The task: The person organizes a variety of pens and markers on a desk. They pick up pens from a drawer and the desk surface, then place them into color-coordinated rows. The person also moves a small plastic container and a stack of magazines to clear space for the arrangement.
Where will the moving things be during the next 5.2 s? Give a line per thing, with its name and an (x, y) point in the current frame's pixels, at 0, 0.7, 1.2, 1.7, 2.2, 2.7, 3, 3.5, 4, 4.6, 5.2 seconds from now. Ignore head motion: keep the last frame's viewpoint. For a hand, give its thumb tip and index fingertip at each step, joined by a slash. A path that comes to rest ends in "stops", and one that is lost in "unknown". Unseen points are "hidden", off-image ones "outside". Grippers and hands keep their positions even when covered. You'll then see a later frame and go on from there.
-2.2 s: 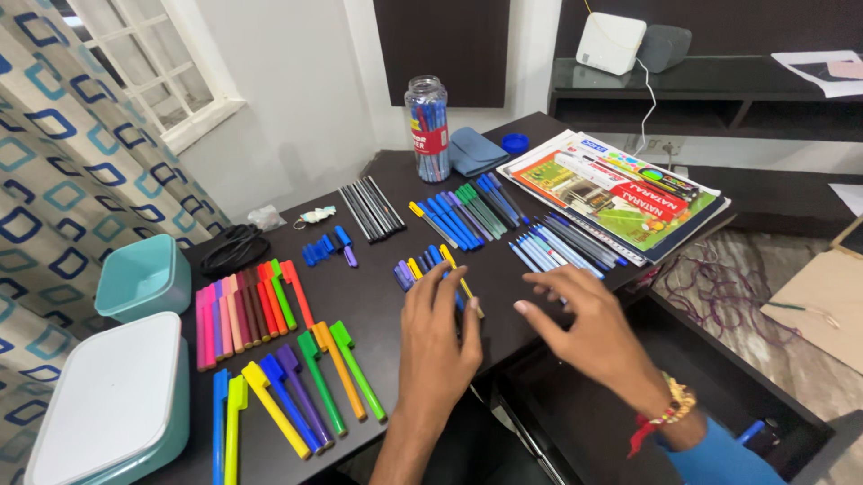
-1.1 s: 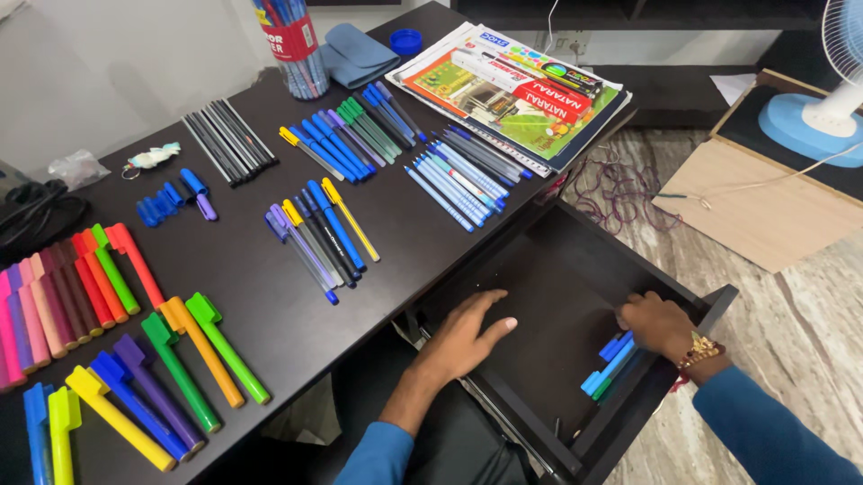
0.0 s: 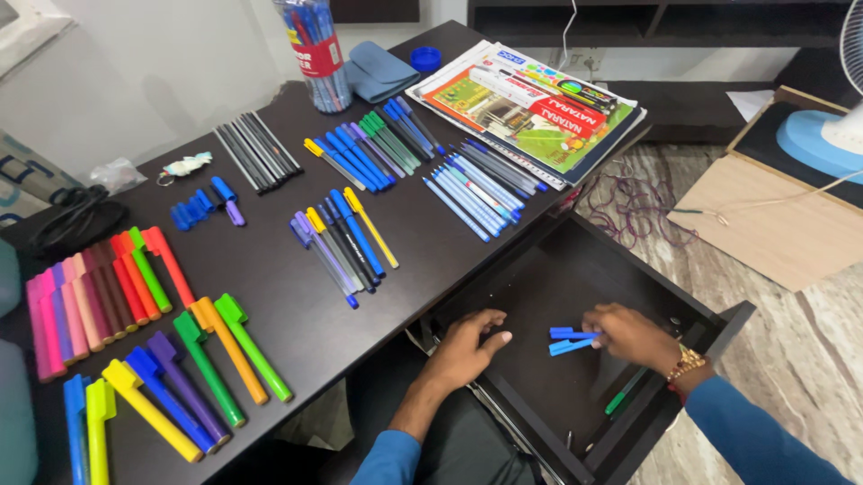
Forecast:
pair of blue markers: (576, 339) (568, 301) (372, 326) (247, 341) (245, 334) (261, 325) (282, 320) stops
left hand: (507, 336)/(503, 315) (504, 347)/(513, 331) (298, 371)/(301, 342) (154, 383)/(149, 372) (156, 382)/(152, 371) (151, 386)/(149, 375) (155, 384)/(151, 373) (214, 370)/(184, 340) (292, 343)/(257, 305) (295, 333)/(259, 296) (467, 279)/(439, 226)
right hand: (595, 344)/(589, 330) (587, 307)/(580, 290) (417, 317)/(407, 287) (275, 346)/(289, 310) (241, 355)/(272, 317) (247, 328)/(277, 317) (263, 329)/(293, 317) (388, 322)/(391, 302) (541, 298)/(546, 290) (569, 287)/(571, 283) (605, 271)/(606, 262)

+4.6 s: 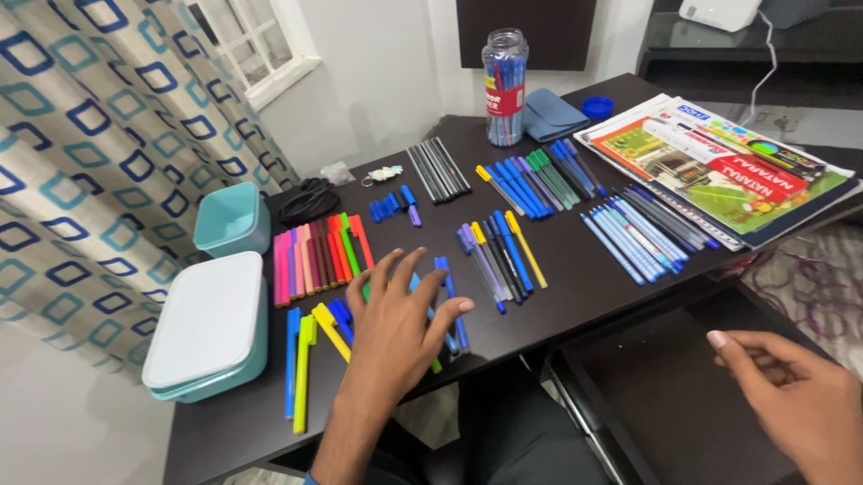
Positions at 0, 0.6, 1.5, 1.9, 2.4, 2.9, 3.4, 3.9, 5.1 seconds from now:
green-capped pen: outside outside outside (756, 484) (704, 455) (671, 464) (667, 409) (641, 417) (646, 389)
left hand: (468, 305)/(441, 272) (627, 295)/(606, 247) (681, 376)/(681, 339) (669, 390)/(655, 349) (671, 388)/(661, 361) (628, 371)/(654, 356) (634, 369)/(655, 354) (637, 365)/(655, 350) (614, 369)/(627, 359)
right hand: (718, 343)/(721, 341) (766, 337)/(769, 329) (748, 445)/(741, 442) outside (713, 469)/(710, 465) outside/(664, 463) (653, 425)/(669, 418) (640, 439)/(641, 399) (649, 402)/(647, 393)

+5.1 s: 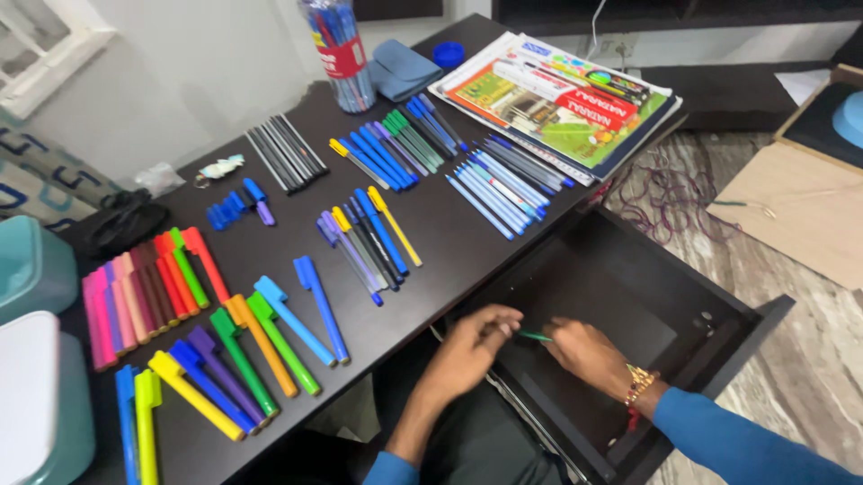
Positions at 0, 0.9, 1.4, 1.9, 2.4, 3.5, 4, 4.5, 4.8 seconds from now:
green-capped pen: (541, 337) (615, 253) (504, 239) (514, 211) (467, 184) (365, 207) (384, 221) stops
slim grey-blue pen: hidden (545, 221) (454, 212) (462, 211) (464, 215) stops
left hand: (506, 330)/(516, 317) (432, 267)/(421, 221) (456, 259)/(440, 230) (498, 285)/(462, 231) (479, 270)/(450, 221) (293, 273)/(233, 216) (244, 243)/(203, 205) (248, 232)/(214, 203) (249, 230)/(215, 204)
right hand: (547, 346)/(545, 337) (585, 267)/(578, 256) (494, 238)/(508, 237) (493, 228)/(498, 228) (460, 211)/(445, 195) (358, 223)/(353, 219) (396, 213)/(380, 221) stops

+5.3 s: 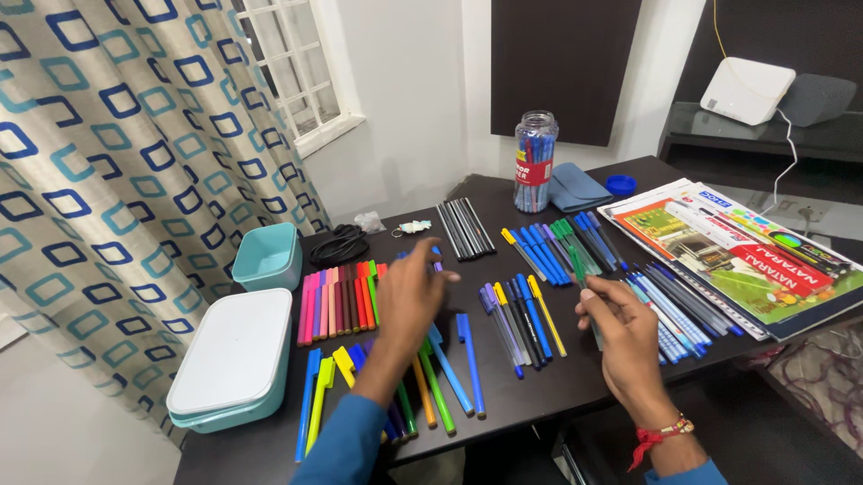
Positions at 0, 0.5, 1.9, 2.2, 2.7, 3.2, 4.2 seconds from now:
green-capped pen: (587, 291) (600, 319) (613, 225) (611, 230) (618, 236) stops
left hand: (455, 274)/(436, 243) (553, 315)/(543, 285) (515, 329)/(503, 301) (505, 328)/(494, 302) (503, 323)/(490, 294) (621, 380)/(620, 351) (615, 474)/(626, 474)
right hand: (585, 295)/(580, 279) (603, 331)/(607, 312) (628, 234)/(638, 232) (623, 238)/(629, 234) (622, 230)/(638, 227) (738, 347)/(755, 333) outside

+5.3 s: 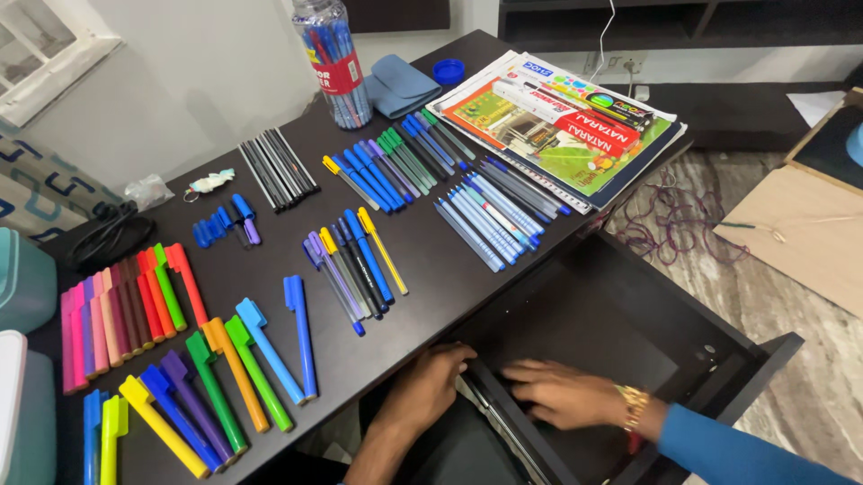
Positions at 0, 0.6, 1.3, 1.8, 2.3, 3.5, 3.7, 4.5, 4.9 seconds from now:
dark wooden desk drawer: (614, 364) (614, 364) (595, 356) (580, 345) (562, 329) (535, 334) (530, 331) (510, 325) (465, 373)
left hand: (454, 369)/(470, 356) (501, 368)/(501, 350) (703, 472)/(693, 392) (660, 433)/(670, 378) (607, 391)/(615, 382) (562, 372)/(566, 350) (559, 363)/(558, 329) (502, 375)/(509, 346) (553, 376)/(547, 331)
right hand: (536, 419)/(514, 397) (595, 434)/(596, 429) (744, 424)/(710, 386) (703, 381)/(686, 352) (663, 340)/(655, 320) (610, 299)/(603, 277) (594, 301)/(599, 279) (540, 326)/(560, 279) (592, 260)/(600, 263)

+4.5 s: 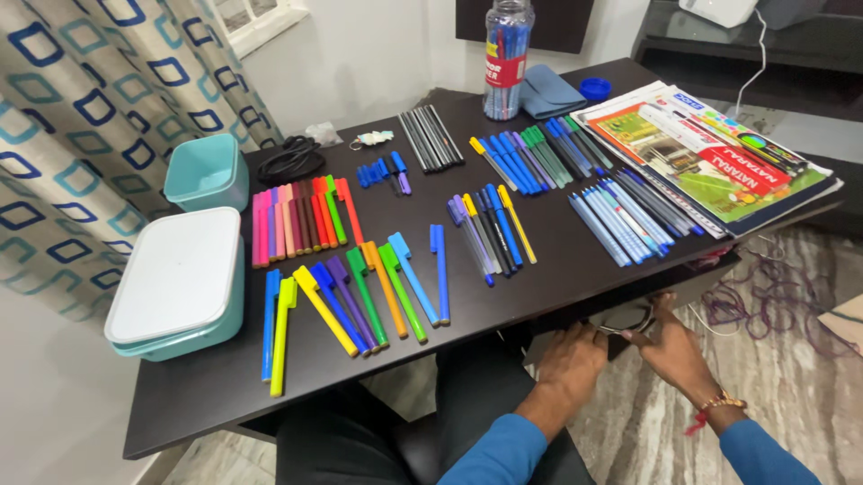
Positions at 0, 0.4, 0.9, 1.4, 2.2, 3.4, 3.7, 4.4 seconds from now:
dark wooden desk drawer: (627, 304) (604, 315) stops
left hand: (585, 362)/(597, 338) (646, 368)/(649, 329) (613, 259)/(638, 230) (451, 184)/(428, 119) (380, 166)/(333, 81) (380, 191)/(331, 111) (411, 210)/(363, 132) (427, 225)/(386, 148)
right hand: (627, 333)/(657, 295) (707, 278)/(712, 284) (734, 189)/(716, 199) (545, 136)/(540, 139) (478, 72)/(548, 15) (507, 73)/(545, 34) (555, 144)/(561, 137) (580, 228)/(599, 222)

